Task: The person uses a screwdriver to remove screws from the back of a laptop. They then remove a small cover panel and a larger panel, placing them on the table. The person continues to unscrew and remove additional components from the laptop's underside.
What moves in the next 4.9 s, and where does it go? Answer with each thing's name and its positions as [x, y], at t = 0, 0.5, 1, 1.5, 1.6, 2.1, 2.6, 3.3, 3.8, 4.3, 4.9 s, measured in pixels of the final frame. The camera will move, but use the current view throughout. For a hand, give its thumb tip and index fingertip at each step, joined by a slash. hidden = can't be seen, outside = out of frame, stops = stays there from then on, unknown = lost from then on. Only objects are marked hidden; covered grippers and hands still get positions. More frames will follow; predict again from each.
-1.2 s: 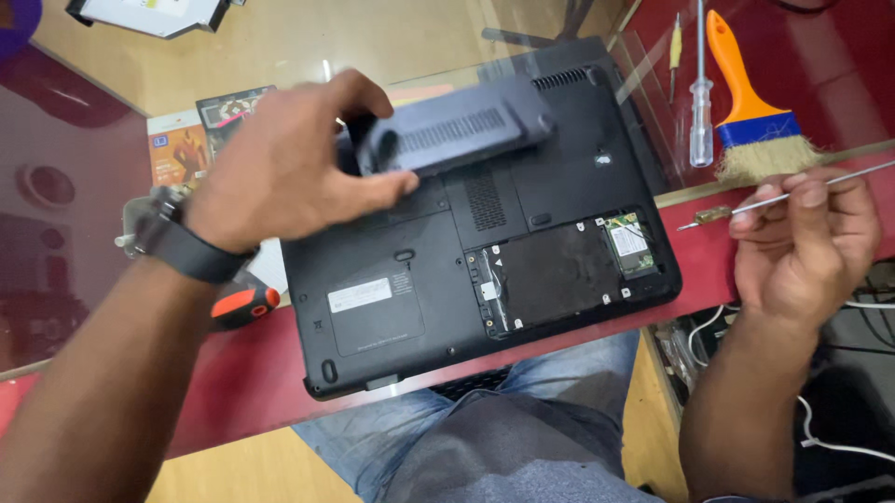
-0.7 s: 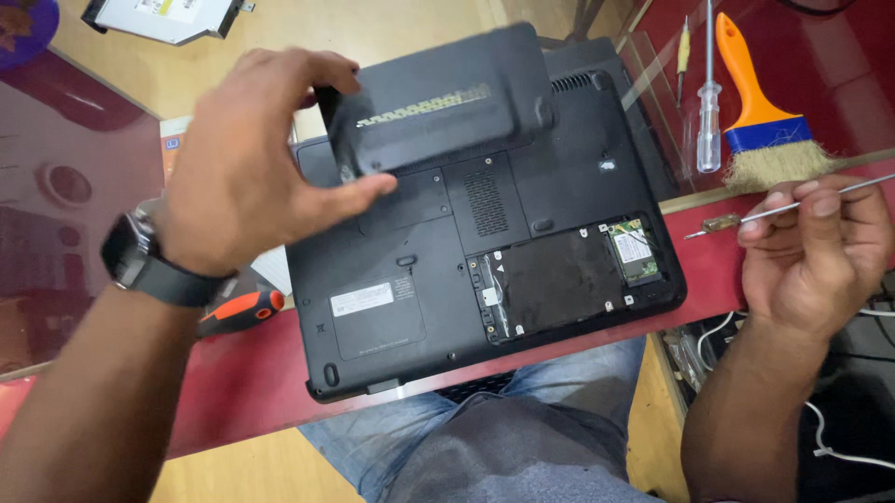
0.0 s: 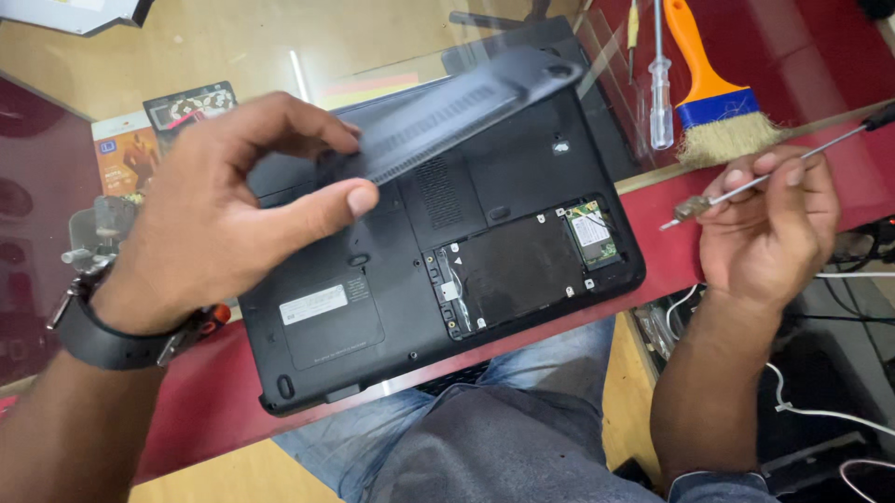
black vented laptop cover panel: [452, 116] [545, 200] [537, 266] [536, 276] [534, 268] [552, 248] [553, 231] [551, 231] [541, 243] [544, 253] [531, 246]
black screwdriver with blue cap: [832, 142] [817, 131] [793, 125] [705, 154] [708, 147] [723, 145] [721, 142] [727, 140] [748, 168] [734, 169] [718, 141]
left hand: [366, 200]/[353, 161] [451, 206]/[432, 260] [504, 346]/[452, 276] [503, 349]/[451, 293] [499, 343]/[449, 290] [512, 323]/[482, 277] [510, 270]/[474, 264] [501, 279]/[455, 272] [507, 355]/[463, 232] [509, 375]/[467, 239] [476, 326]/[467, 268]
right hand: [790, 171]/[768, 178] [804, 174]/[767, 178] [764, 205]/[737, 198] [661, 248]/[648, 222] [664, 241]/[649, 223] [664, 239]/[653, 209] [661, 227]/[655, 200] [691, 223]/[659, 191] [661, 266]/[672, 212] [662, 255]/[667, 208] [668, 230]/[655, 200]

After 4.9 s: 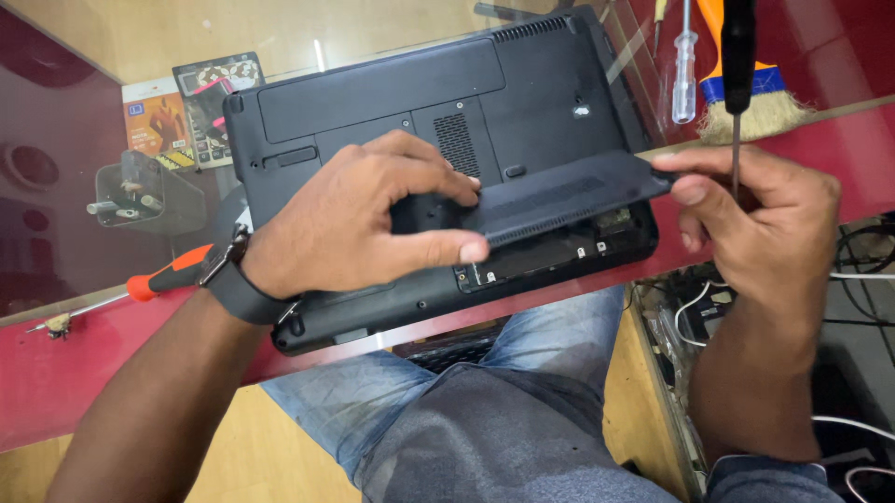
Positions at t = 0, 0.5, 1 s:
black vented laptop cover panel: [543, 200] [535, 224] [537, 230]
black screwdriver with blue cap: [737, 102] [681, 167] [627, 196]
left hand: [483, 262]/[478, 218] [484, 307]/[480, 227] [475, 300]/[497, 237]
right hand: [681, 192]/[670, 165] [643, 241]/[657, 204] [631, 256]/[648, 227]

